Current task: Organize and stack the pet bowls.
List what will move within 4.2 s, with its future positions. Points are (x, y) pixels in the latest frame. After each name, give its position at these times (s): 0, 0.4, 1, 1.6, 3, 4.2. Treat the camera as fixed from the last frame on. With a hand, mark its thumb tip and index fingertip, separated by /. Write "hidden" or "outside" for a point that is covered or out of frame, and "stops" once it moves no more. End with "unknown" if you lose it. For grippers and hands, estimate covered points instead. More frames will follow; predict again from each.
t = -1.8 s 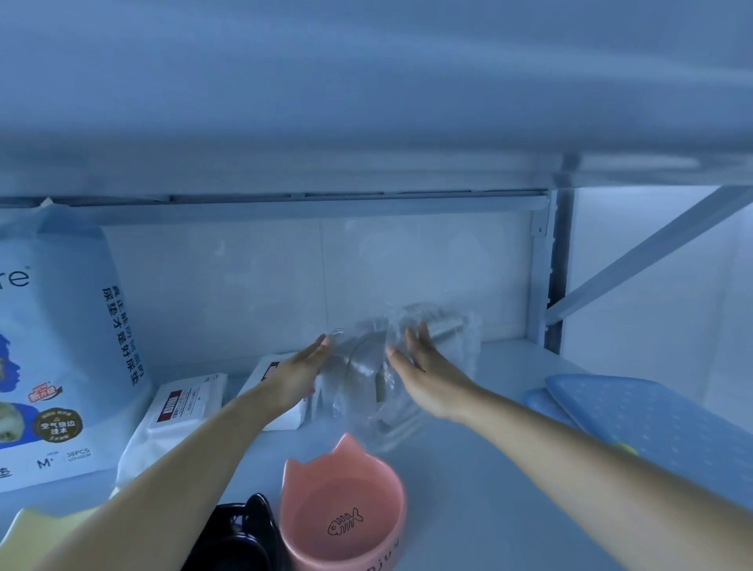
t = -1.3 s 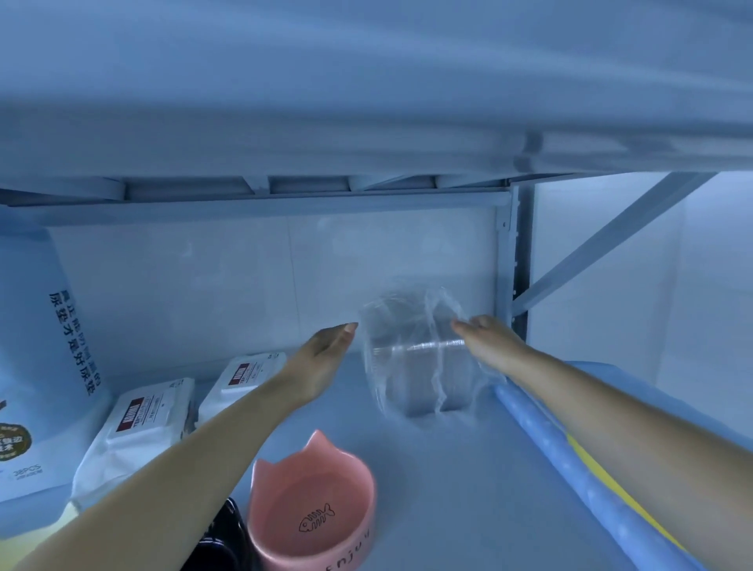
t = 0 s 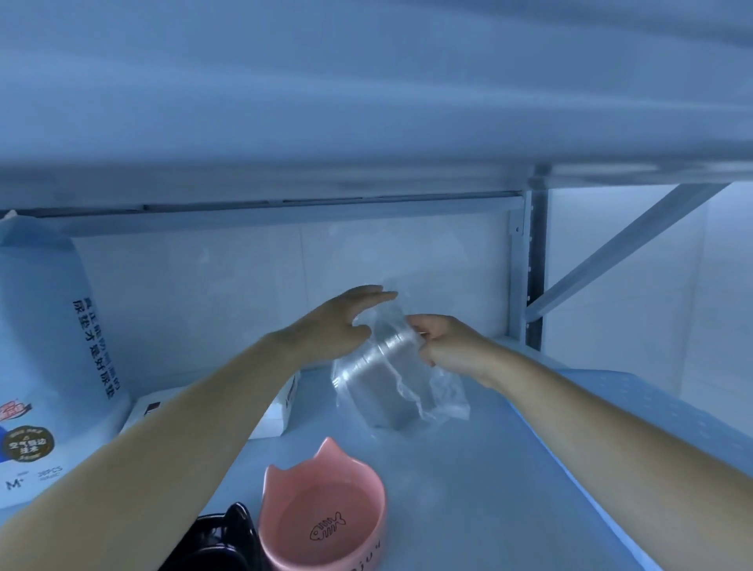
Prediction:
metal trays in clear plastic bag: (392, 371) (394, 376) (382, 376) (366, 369) (363, 368) (368, 377)
left hand: (365, 329)/(394, 287) (358, 359)/(394, 309) (357, 367)/(387, 326) (342, 362)/(356, 321) (330, 377)/(334, 333) (310, 419)/(307, 364)
right hand: (430, 353)/(398, 326) (428, 347)/(408, 313) (397, 368)/(391, 364) (391, 369)/(389, 364) (380, 353)/(375, 340) (403, 378)/(390, 314)

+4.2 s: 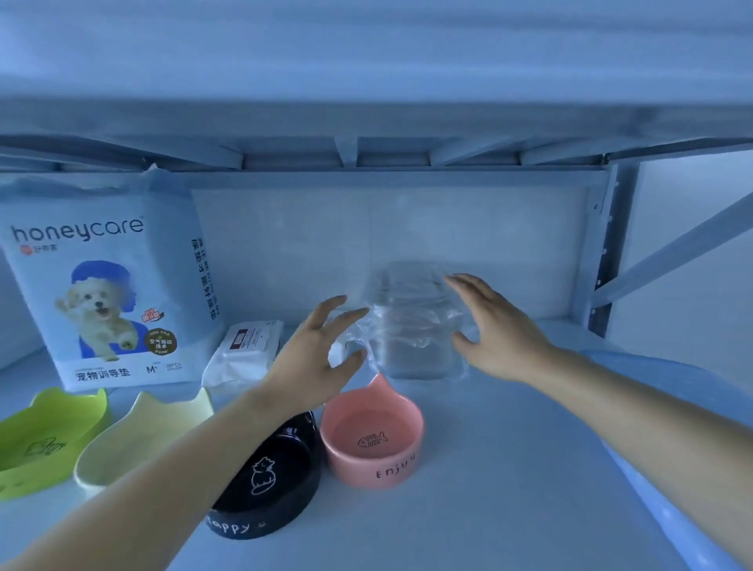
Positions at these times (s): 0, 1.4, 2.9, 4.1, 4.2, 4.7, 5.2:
metal trays in clear plastic bag: (414, 327) (414, 327) (414, 327) (422, 330) (423, 327) (462, 324) (464, 325)
folded blue dotted mat with yellow trim: (682, 412) (682, 412) outside (662, 387) stops
left hand: (367, 349)/(368, 305) (513, 534)/(518, 463) outside (405, 329)/(406, 300) (404, 328)/(409, 299) (450, 322)/(454, 294) (451, 322)/(453, 294)
right hand: (451, 329)/(446, 271) (615, 495)/(601, 424) outside (436, 326)/(435, 307) (435, 320)/(434, 306) (480, 315)/(477, 299) (481, 313)/(475, 297)

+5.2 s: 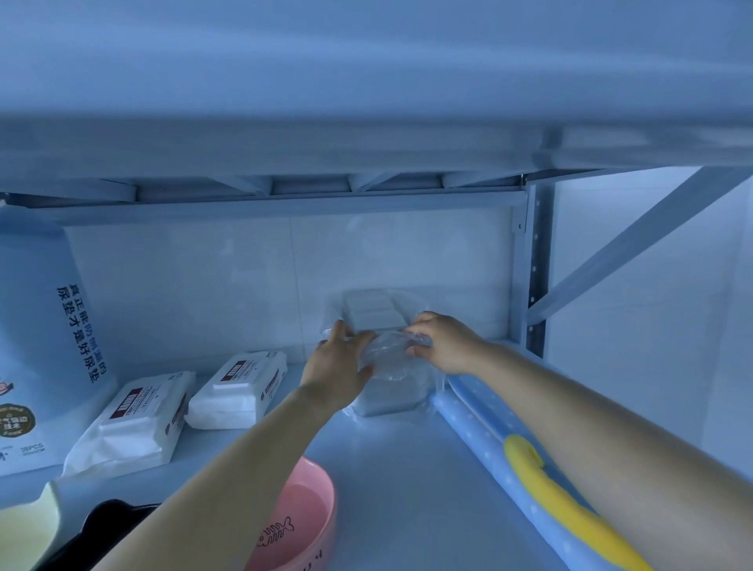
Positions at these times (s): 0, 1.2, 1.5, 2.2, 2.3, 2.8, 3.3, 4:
metal trays in clear plastic bag: (388, 363) (404, 351) (404, 351) (374, 355) (379, 351) (372, 358) stops
folded blue dotted mat with yellow trim: (553, 459) (612, 493) (481, 423) stops
left hand: (372, 362)/(374, 330) (419, 407)/(413, 354) (406, 398)/(405, 341) (366, 399)/(367, 337) (372, 405)/(368, 336) (325, 402)/(325, 326) (126, 409)/(122, 343) (142, 423)/(159, 397)
right hand: (405, 348)/(400, 330) (510, 425)/(491, 400) (509, 426)/(492, 400) (392, 375)/(386, 332) (392, 374)/(385, 332) (365, 343)/(354, 308) (208, 378)/(202, 352) (205, 422)/(223, 394)

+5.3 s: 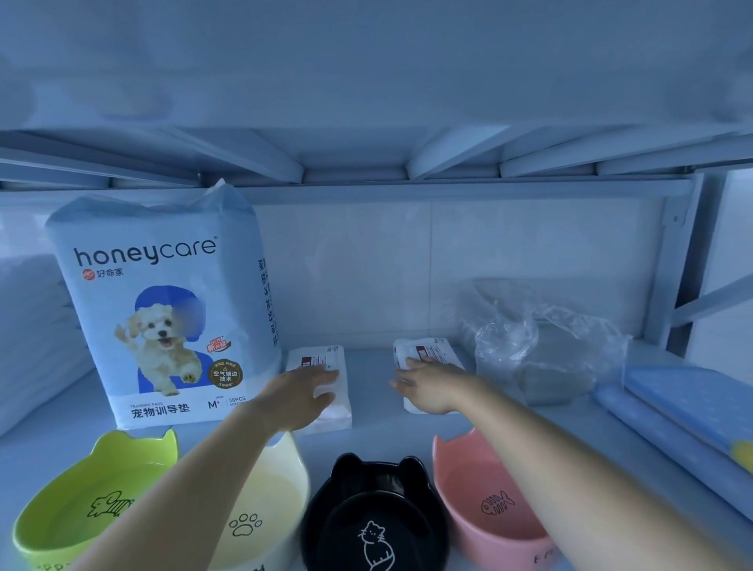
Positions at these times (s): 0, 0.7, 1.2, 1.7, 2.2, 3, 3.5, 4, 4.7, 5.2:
white wet wipes pack: (429, 371) (440, 363) (445, 362) stops
white wet wipes pack: (320, 386) (325, 385) (326, 385) (392, 369) (393, 365) (390, 358) stops
blue honeycare pet pad package: (173, 310) (173, 310) (173, 310) (173, 310) (173, 310) (173, 310) (173, 310) (212, 309) (262, 311) (294, 310)
left hand: (334, 387)/(340, 364) (341, 390)/(344, 364) (323, 402)/(320, 376) (392, 385)/(382, 354) (396, 382)/(405, 352) (371, 397)/(373, 369) unknown
right hand: (399, 379)/(396, 380) (406, 376)/(418, 364) (357, 392)/(365, 371) (439, 385)/(436, 359) (440, 395)/(439, 375) (419, 384)/(412, 363) (332, 377)/(337, 379) (222, 360)/(249, 332) (267, 347)/(305, 318) (308, 359)/(329, 331)

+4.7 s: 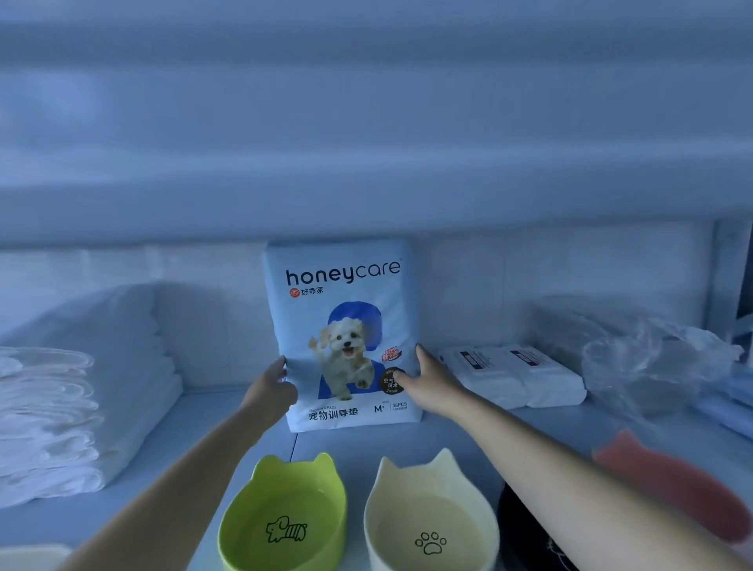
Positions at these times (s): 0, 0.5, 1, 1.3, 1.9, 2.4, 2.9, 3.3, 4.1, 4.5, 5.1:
blue honeycare pet pad package: (345, 333) (383, 331) (383, 330) (385, 315) stops
pink cat-ear bowl: (676, 485) (676, 485) (676, 485) (676, 485) (676, 485) (676, 485) (676, 485) (711, 510) (712, 492) (720, 495) (728, 477)
black cat-ear bowl: (532, 539) (532, 539) (532, 539) (532, 539) (532, 539) (532, 539) (532, 539) (532, 539) (532, 539) (532, 539) (548, 538)
left hand: (287, 398)/(296, 367) (323, 395)/(331, 362) (336, 383)/(340, 396) (322, 412)/(334, 384) (432, 469)/(468, 456) (677, 516)/(734, 506) (628, 452)/(633, 429) (654, 486)/(651, 456) (617, 497)/(581, 449) (639, 500)/(589, 450) (654, 509)/(618, 458)
right hand: (392, 368)/(415, 338) (429, 379)/(436, 351) (420, 389)/(432, 370) (427, 382)/(428, 365) (526, 464)/(510, 448) (726, 506)/(705, 476) (681, 496)/(654, 468) (705, 547)/(688, 534) (718, 531)/(718, 521) (718, 529)/(720, 522) (723, 505)/(730, 503)

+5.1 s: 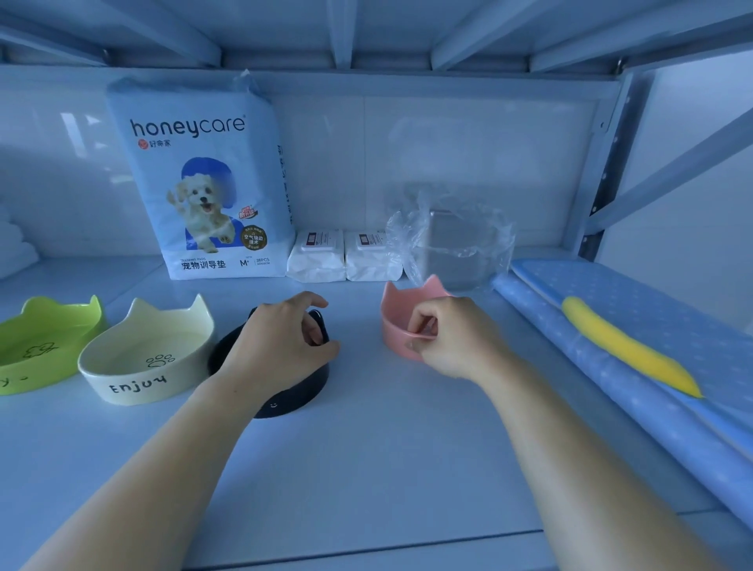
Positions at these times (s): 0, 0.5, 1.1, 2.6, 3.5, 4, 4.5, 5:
pink cat-ear bowl: (418, 318) (441, 312) (462, 311) (477, 310) (479, 309) (478, 306) (478, 306) (490, 305)
black cat-ear bowl: (271, 363) (338, 358) (344, 353) (368, 326) (373, 323) (388, 316) (390, 320) (400, 320)
left hand: (339, 337)/(330, 301) (370, 341)/(377, 311) (336, 314)/(348, 320) (371, 367)/(353, 316) (374, 354)/(344, 300) (394, 344)/(355, 298) (391, 347)/(370, 303) (405, 346)/(373, 304)
right hand: (413, 341)/(415, 338) (438, 331)/(433, 332) (455, 324)/(456, 333) (467, 323)/(464, 332) (472, 327)/(464, 332) (472, 325)/(458, 320) (476, 326)/(468, 325) (471, 316)/(472, 321)

